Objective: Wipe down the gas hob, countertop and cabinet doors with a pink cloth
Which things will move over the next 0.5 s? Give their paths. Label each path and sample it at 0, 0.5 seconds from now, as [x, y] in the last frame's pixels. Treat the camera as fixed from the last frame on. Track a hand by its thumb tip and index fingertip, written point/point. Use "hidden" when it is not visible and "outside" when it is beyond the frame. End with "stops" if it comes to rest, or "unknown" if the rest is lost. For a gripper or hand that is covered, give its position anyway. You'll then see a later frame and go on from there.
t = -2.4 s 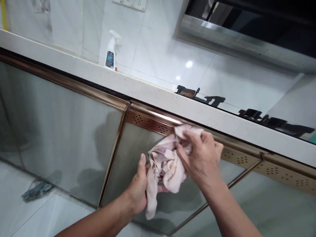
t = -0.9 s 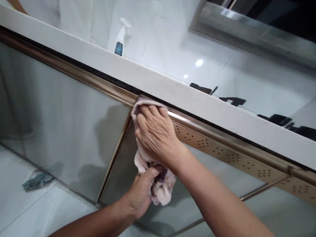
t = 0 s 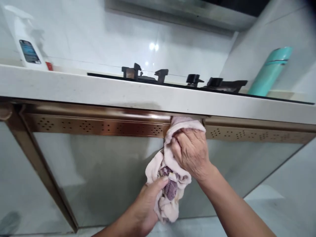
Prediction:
pink cloth: [169, 169] [215, 159]
left hand: [170, 177]/[172, 171] [213, 167]/[204, 164]
right hand: [173, 141]/[172, 141] [230, 140]/[241, 132]

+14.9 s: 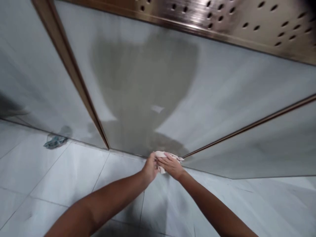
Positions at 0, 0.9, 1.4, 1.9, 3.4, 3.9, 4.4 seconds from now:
pink cloth: [164, 160] [246, 125] hidden hidden hidden hidden hidden
left hand: [156, 150]/[160, 155] [229, 159]/[193, 112] unknown
right hand: [163, 163]/[156, 163] [247, 130]/[294, 108] unknown

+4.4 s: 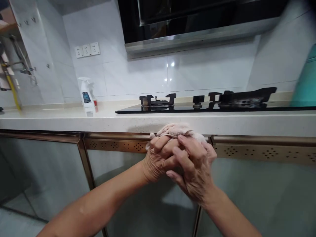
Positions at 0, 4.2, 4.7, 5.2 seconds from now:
pink cloth: [179, 135] [184, 126] [267, 121] [101, 131]
left hand: [179, 160]/[186, 153] [145, 130]/[143, 109] [144, 138]/[144, 115] [102, 159]/[89, 142]
right hand: [166, 178]/[167, 154] [176, 132]/[180, 120] [223, 134]/[275, 110] [98, 139]/[96, 129]

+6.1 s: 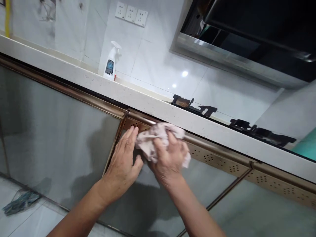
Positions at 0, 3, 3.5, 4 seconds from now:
pink cloth: [160, 141] [195, 204] [168, 182] [142, 161]
left hand: [137, 154]/[137, 129] [147, 179]/[159, 166] [141, 176]/[150, 163] [131, 160]/[132, 147]
right hand: [148, 147]/[154, 139] [191, 204]/[194, 195] unknown

